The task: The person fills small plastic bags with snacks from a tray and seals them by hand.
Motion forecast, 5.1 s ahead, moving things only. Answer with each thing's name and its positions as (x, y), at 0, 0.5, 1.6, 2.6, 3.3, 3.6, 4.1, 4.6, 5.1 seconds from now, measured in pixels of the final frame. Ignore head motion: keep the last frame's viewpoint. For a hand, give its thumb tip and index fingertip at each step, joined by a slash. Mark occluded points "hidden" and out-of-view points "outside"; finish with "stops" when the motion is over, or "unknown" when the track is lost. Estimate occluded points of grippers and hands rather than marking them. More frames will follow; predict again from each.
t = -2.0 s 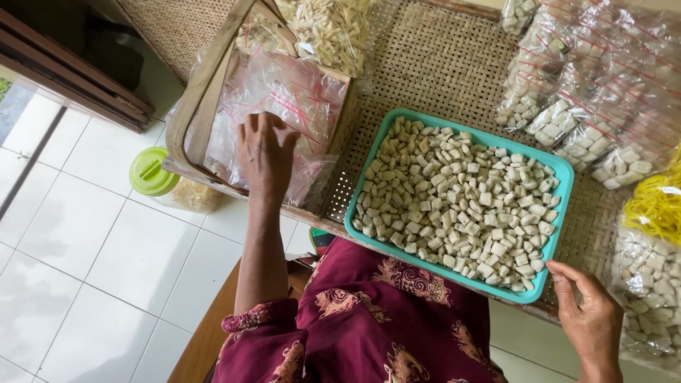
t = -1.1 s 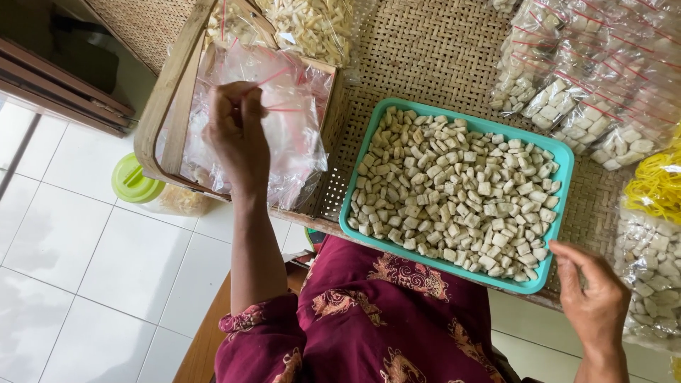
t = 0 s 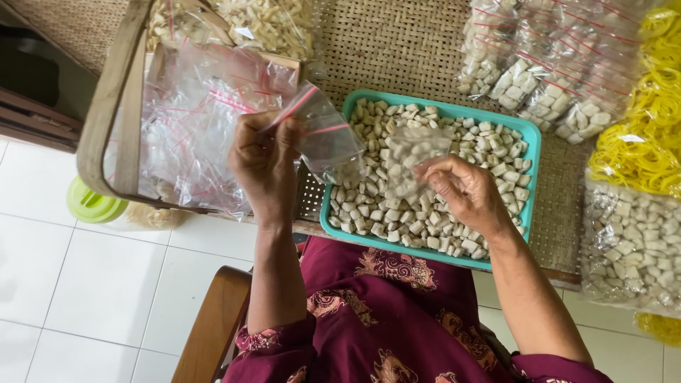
small clear zip bag with red seal: (415, 160) (409, 134) (381, 149) (436, 210) (469, 219) (473, 212) (489, 176) (473, 197) (467, 197)
spare clear zip bags with red seals: (322, 133) (359, 153) (305, 155) hidden (153, 135) stops
left hand: (292, 117)/(287, 122) (337, 138)/(329, 140) (264, 154)/(264, 168) (446, 203)/(439, 193) (479, 228)/(461, 220) (476, 216)/(471, 214) (485, 209)/(478, 196) (483, 213)/(469, 207) (474, 210)/(474, 206)
right hand: (429, 175)/(424, 183) (413, 170)/(423, 136) (396, 158)/(391, 162) (456, 200)/(453, 183) (484, 214)/(480, 207) (485, 217)/(487, 200) (480, 213)/(485, 202) (474, 221)/(480, 197) (480, 213)/(475, 193)

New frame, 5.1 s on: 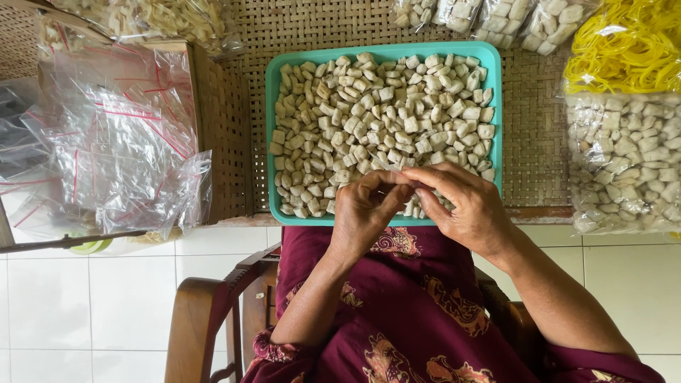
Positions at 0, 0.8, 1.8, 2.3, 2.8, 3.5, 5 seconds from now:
small clear zip bag with red seal: (400, 174) (399, 172) (407, 180) (408, 177) (405, 174) (390, 130) (314, 78)
left hand: (411, 186)/(411, 182) (406, 186)/(404, 186) (406, 190)/(401, 189) (401, 187)/(405, 149) (390, 172)/(407, 157) (382, 127)/(372, 104) (308, 84)/(296, 78)
right hand: (417, 189)/(403, 170) (421, 183)/(402, 172) (419, 185)/(415, 182) (428, 186)/(418, 186) (398, 213)/(403, 185) (415, 137)/(401, 124) (356, 141)/(346, 126)

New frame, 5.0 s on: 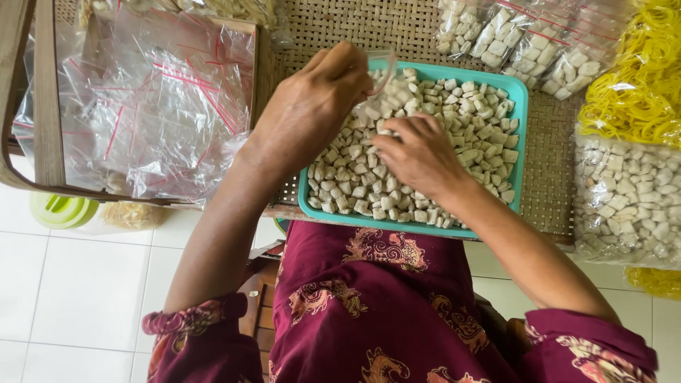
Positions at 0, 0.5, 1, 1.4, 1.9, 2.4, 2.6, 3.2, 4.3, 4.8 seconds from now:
small clear zip bag with red seal: (378, 87) (408, 105) (432, 119) (429, 124) (409, 102) (431, 109) (433, 112) (427, 122) (410, 116) (419, 118)
left hand: (370, 92)/(361, 85) (384, 102)/(404, 106) (408, 114)/(417, 122) (407, 116)/(416, 120) (377, 96)/(398, 103) (397, 112)/(411, 118) (403, 114)/(418, 115) (406, 118)/(418, 125) (398, 106)/(402, 111) (409, 111)/(415, 116)
right hand: (381, 153)/(375, 139) (444, 149)/(438, 125) (455, 114)/(437, 84) (452, 120)/(436, 108) (452, 188)/(437, 149) (474, 129)/(468, 108) (456, 122)/(440, 81) (448, 123)/(438, 85) (479, 155)/(461, 123) (445, 172)/(431, 157)

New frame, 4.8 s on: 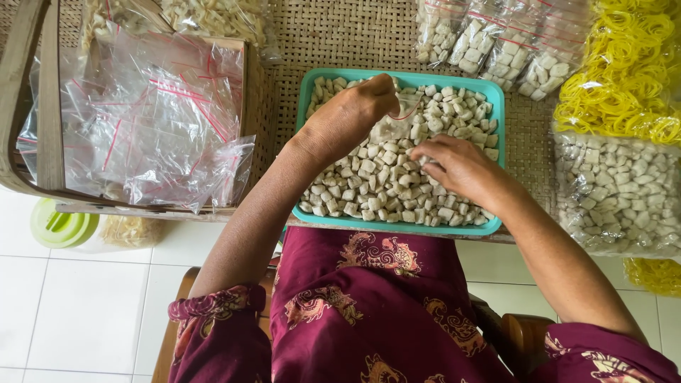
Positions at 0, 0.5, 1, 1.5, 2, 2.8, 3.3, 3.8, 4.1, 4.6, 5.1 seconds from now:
left hand: (388, 111)/(394, 115) (392, 127)/(407, 121) (392, 121)/(397, 123) (389, 111)/(397, 119) (388, 112)/(394, 118) (370, 122)/(395, 124) (397, 118)/(400, 126) (413, 137)/(410, 104) (411, 141)/(413, 134) (405, 135)/(413, 120) (415, 143)/(421, 124)
right hand: (428, 169)/(414, 156) (427, 129)/(409, 87) (441, 98)/(425, 73) (439, 155)/(427, 144) (430, 157)/(422, 143) (424, 120)/(410, 90) (421, 134)/(409, 120) (423, 117)/(422, 101) (430, 120)/(411, 81) (429, 120)/(423, 108) (425, 119)/(419, 108)

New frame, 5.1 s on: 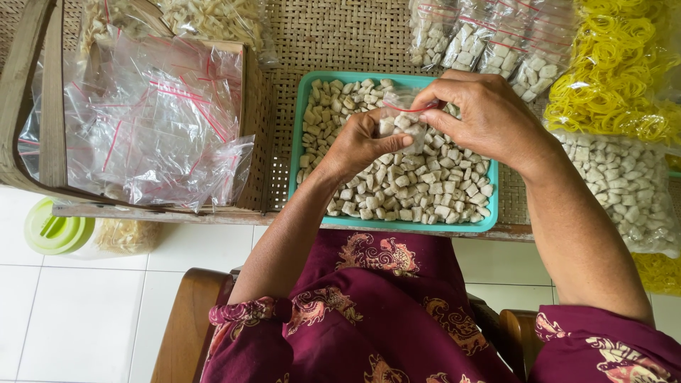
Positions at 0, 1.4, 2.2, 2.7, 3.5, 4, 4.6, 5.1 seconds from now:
small clear zip bag with red seal: (403, 122) (399, 119) (390, 119) (410, 138) (411, 144) (379, 106) (380, 113) (380, 113)
left hand: (413, 142)/(418, 123) (402, 127)/(408, 115) (398, 124)/(398, 113) (416, 146)/(423, 135) (420, 148)/(424, 134) (389, 112)/(390, 88) (383, 120)/(383, 106) (378, 122)/(377, 120)
right hand: (422, 118)/(416, 107) (424, 120)/(413, 100) (429, 163)/(420, 159) (427, 119)/(428, 106) (424, 121)/(405, 123) (459, 121)/(441, 119) (407, 159)/(405, 147) (414, 159)/(415, 154)

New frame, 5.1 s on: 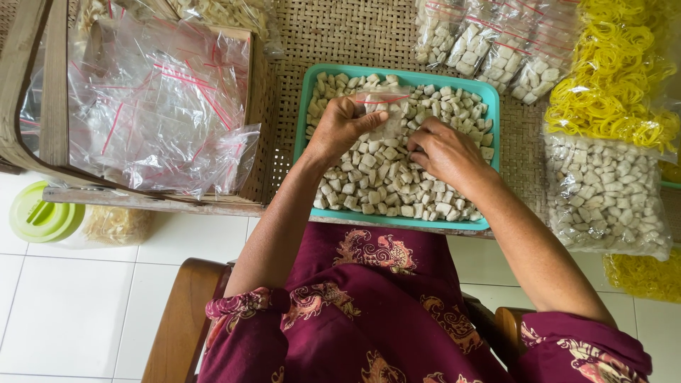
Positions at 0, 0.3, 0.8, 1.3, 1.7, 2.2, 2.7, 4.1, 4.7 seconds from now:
small clear zip bag with red seal: (383, 112) (383, 116) (399, 132) (403, 136) (408, 129) (408, 134) (408, 132) (398, 120) (419, 75)
left hand: (381, 121)/(379, 119) (384, 125)/(383, 120) (409, 140)/(417, 126) (412, 142)/(413, 137) (412, 137)/(415, 133) (407, 111)/(427, 113) (402, 101)/(424, 107) (407, 102)/(409, 110) (404, 139)/(403, 116)
right hand: (415, 159)/(416, 155) (425, 146)/(427, 145) (426, 124)/(430, 111) (424, 126)/(431, 113) (441, 112)/(426, 102) (430, 118)/(425, 112) (428, 105)/(430, 105) (407, 102)/(406, 91) (433, 45)/(432, 40)

